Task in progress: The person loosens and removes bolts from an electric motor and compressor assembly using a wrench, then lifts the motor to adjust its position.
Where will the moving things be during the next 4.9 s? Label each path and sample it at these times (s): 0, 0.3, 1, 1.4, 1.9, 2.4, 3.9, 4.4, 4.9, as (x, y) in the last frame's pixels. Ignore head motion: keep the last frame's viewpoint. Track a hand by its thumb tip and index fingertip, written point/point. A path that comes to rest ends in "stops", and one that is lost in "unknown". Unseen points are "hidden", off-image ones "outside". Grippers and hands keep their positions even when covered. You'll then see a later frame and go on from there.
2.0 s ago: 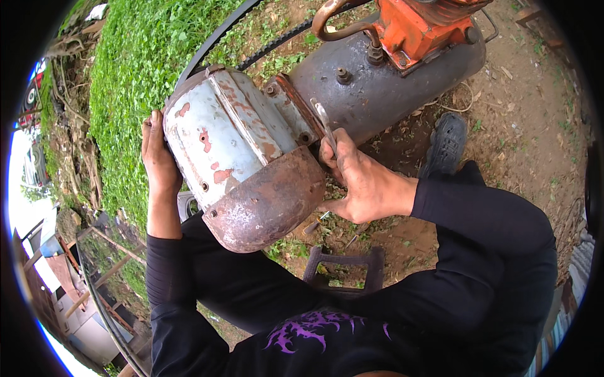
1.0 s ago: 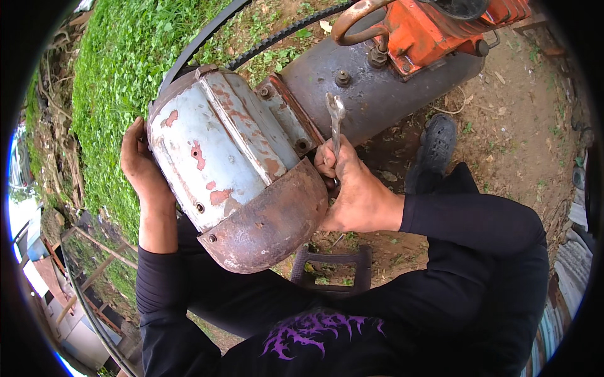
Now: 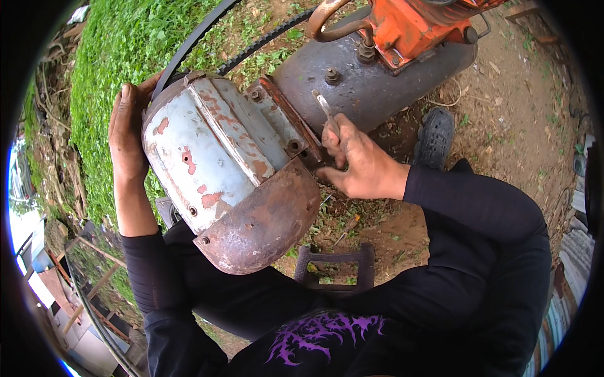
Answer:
metal wrench: (330, 117) (311, 127) (296, 93) (272, 64) (256, 68) (336, 102) (317, 117) (306, 149) (302, 144)
left hand: (127, 86)/(161, 76) (153, 68)/(171, 71) (156, 71)/(178, 67) (156, 71)/(179, 66) (153, 73)/(178, 67) (153, 64)/(189, 64) (151, 64)/(188, 65) (149, 69)/(184, 67) (149, 68)/(185, 65)
right hand: (322, 179)/(329, 139) (324, 159)/(326, 128) (312, 138)/(313, 112) (282, 89)/(276, 85) (275, 88)/(262, 83) (319, 148)/(330, 130) (318, 154)/(320, 123) (319, 153)/(302, 129) (315, 155)/(303, 128)

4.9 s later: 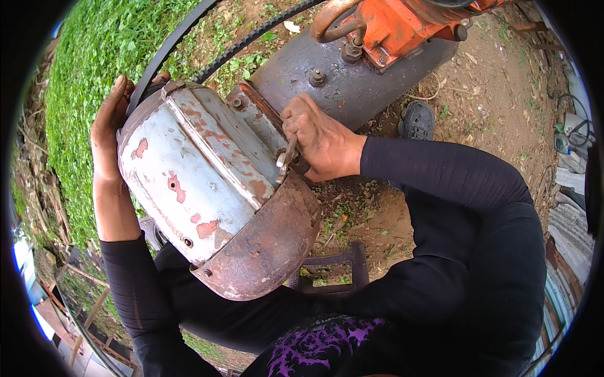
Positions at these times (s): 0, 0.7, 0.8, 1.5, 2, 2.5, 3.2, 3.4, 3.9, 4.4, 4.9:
metal wrench: (289, 152) (291, 145) (288, 148) (305, 139) (291, 97) (286, 94) (281, 96) (279, 96) (277, 100) (283, 102) (283, 106)
left hand: (121, 81)/(159, 75) (121, 88)/(154, 78) (122, 87)/(157, 78) (174, 288)/(175, 276) (290, 188)/(280, 180) (286, 180)/(267, 172) (281, 172)/(259, 165) (276, 173)/(256, 169) (266, 172)/(249, 166) (272, 165)/(255, 159) (274, 162)/(252, 150)
right hand: (302, 161)/(291, 136) (287, 158)/(287, 130) (287, 157)/(287, 128) (316, 162)/(309, 123) (313, 138)/(305, 103) (309, 137)/(304, 105) (304, 137)/(300, 103) (302, 136)/(299, 104) (299, 139)/(295, 107) (305, 142)/(300, 108) (307, 145)/(301, 110)

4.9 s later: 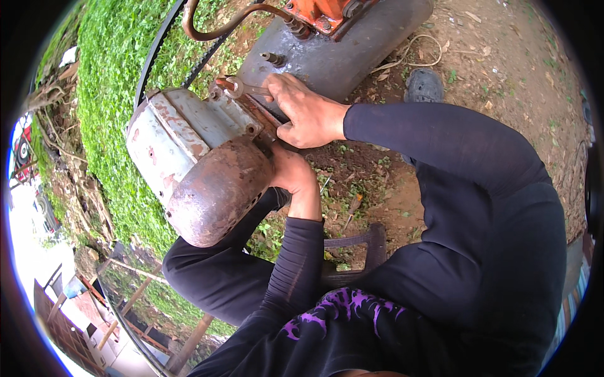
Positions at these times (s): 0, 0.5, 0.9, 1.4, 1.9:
metal wrench: (253, 90) (260, 93) (263, 93) stops
left hand: (274, 142)/(251, 134) (296, 135)/(298, 129) (288, 143)/(276, 139) (297, 133)/(290, 132) (298, 134)/(292, 127)
right hand: (282, 120)/(269, 90) (291, 123)/(277, 97) (291, 124)/(277, 99) (292, 125)/(276, 98) (292, 125)/(281, 100)

